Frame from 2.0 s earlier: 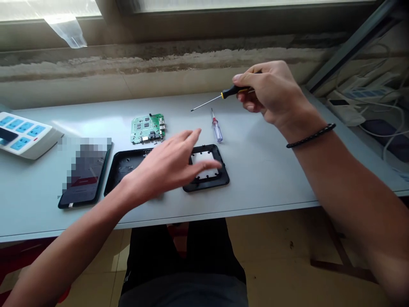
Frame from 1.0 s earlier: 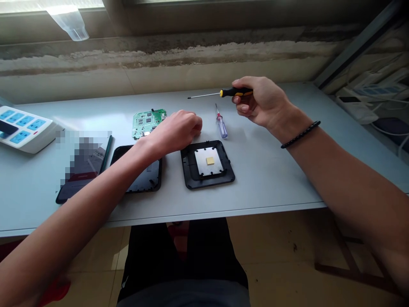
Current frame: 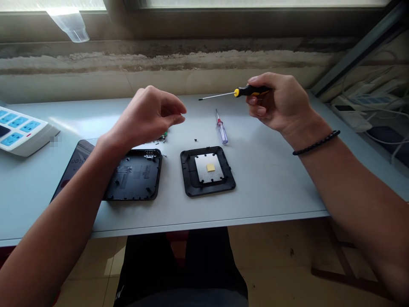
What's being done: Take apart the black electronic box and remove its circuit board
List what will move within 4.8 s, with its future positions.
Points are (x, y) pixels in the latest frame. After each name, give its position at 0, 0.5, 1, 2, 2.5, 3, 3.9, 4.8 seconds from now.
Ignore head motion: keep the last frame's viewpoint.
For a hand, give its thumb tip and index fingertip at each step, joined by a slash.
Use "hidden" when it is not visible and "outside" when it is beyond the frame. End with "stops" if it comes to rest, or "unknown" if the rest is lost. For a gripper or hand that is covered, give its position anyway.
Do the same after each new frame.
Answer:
black and yellow screwdriver: (238, 92) (231, 100) (233, 96) (239, 102) (237, 124) (237, 123) (233, 117) (231, 121)
tiny black screw: hidden (191, 115) (193, 110) (195, 128) hidden hidden hidden hidden
left hand: (186, 120)/(187, 119) (190, 118)/(193, 115) (190, 113)/(194, 113) (192, 131)/(196, 131) (200, 154)/(202, 160) (200, 154)/(203, 160) (197, 153)/(202, 154) (198, 156)/(201, 158)
right hand: (247, 86)/(260, 89) (238, 90)/(249, 97) (244, 84)/(252, 91) (243, 92)/(253, 97) (235, 117)/(247, 118) (235, 117)/(246, 119) (220, 116)/(242, 103) (221, 118)/(236, 111)

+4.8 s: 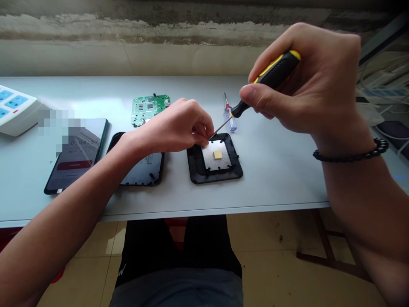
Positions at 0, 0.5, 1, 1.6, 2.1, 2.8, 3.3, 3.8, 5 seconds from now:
black and yellow screwdriver: (248, 101) (266, 81) (281, 61) (265, 83) (266, 83) (266, 81) (267, 83) (260, 88) (270, 75)
left hand: (203, 142)/(207, 145) (204, 129)/(214, 130) (202, 136)/(206, 143) (209, 140)/(206, 146) (205, 139)/(206, 142) (204, 139)/(206, 143) (205, 140)/(207, 141) (206, 131)/(211, 133) (209, 115)/(209, 120)
right hand: (236, 97)/(255, 89) (261, 61)/(282, 60) (290, 39)/(316, 35) (264, 61)/(280, 61) (257, 58)/(282, 60) (267, 50)/(279, 63) (267, 49)/(281, 64) (259, 66)/(272, 70) (272, 44)/(289, 55)

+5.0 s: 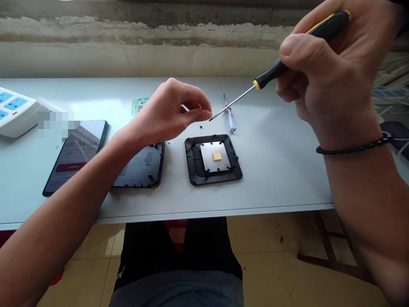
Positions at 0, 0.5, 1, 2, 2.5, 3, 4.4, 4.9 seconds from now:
black and yellow screwdriver: (270, 76) (276, 69) (275, 69) (279, 71) (281, 71) (280, 73) (255, 97) (250, 103)
tiny black screw: (210, 119) (211, 116) (211, 115) (207, 116) (208, 117) (209, 117) (211, 140) (211, 142)
left hand: (209, 116)/(209, 121) (208, 123)/(209, 124) (208, 121)/(212, 120) (211, 126)/(215, 111) (212, 127)/(214, 113) (210, 126)/(213, 116) (207, 145)/(210, 143) (208, 147)/(210, 145)
right hand: (272, 45)/(289, 56) (286, 33)/(301, 48) (292, 34)/(296, 50) (290, 39)/(294, 40) (291, 42)/(293, 46) (293, 41)/(292, 46) (247, 83)/(261, 84) (245, 92)/(260, 92)

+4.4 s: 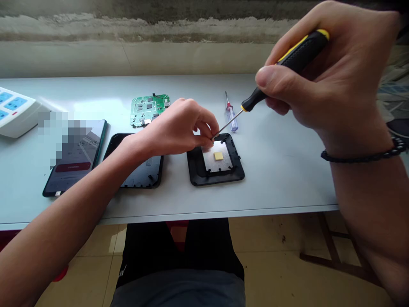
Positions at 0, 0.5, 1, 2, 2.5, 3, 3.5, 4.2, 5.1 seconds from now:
black and yellow screwdriver: (259, 94) (253, 100) stops
left hand: (208, 145)/(212, 142) (209, 147)/(212, 144) (212, 147)/(214, 144) (208, 145)/(212, 143) (201, 145)/(210, 143) (201, 145)/(209, 143) (199, 143)/(210, 141) (202, 146)/(210, 148) (213, 144)/(213, 141)
right hand: (251, 79)/(266, 80) (249, 89)/(264, 88) (249, 87)/(260, 89) (251, 87)/(257, 93) (251, 89)/(258, 90) (249, 87)/(254, 92) (250, 86)/(253, 94) (253, 85)/(264, 83) (252, 83)/(261, 83)

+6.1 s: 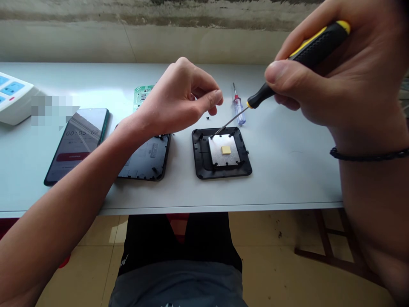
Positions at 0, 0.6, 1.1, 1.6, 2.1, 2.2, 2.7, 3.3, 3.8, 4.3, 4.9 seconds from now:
left hand: (225, 103)/(223, 117) (204, 131)/(221, 134) (210, 131)/(214, 133) (210, 129)/(214, 132) (209, 132)/(214, 136) (209, 132)/(214, 136) (210, 134)/(215, 137) (207, 130)/(214, 131) (206, 136)/(215, 138) (206, 136)/(216, 138) (209, 134)/(214, 138)
right hand: (267, 74)/(276, 73) (264, 72)/(273, 75) (262, 74)/(269, 82) (261, 75)/(269, 81) (251, 76)/(270, 78) (256, 72)/(269, 78) (262, 68)/(273, 78) (248, 76)/(272, 76) (257, 81)/(272, 76) (266, 80)/(268, 71) (255, 79)/(274, 84)

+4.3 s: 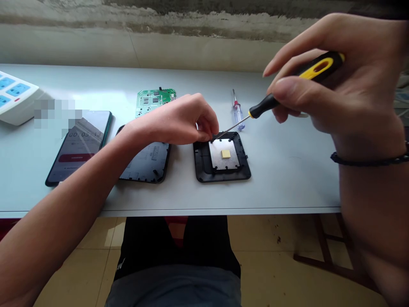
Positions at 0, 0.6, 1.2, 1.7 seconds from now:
right hand: (266, 90)/(267, 81) (255, 88)/(273, 93) (261, 87)/(272, 92) (263, 83)/(273, 90)

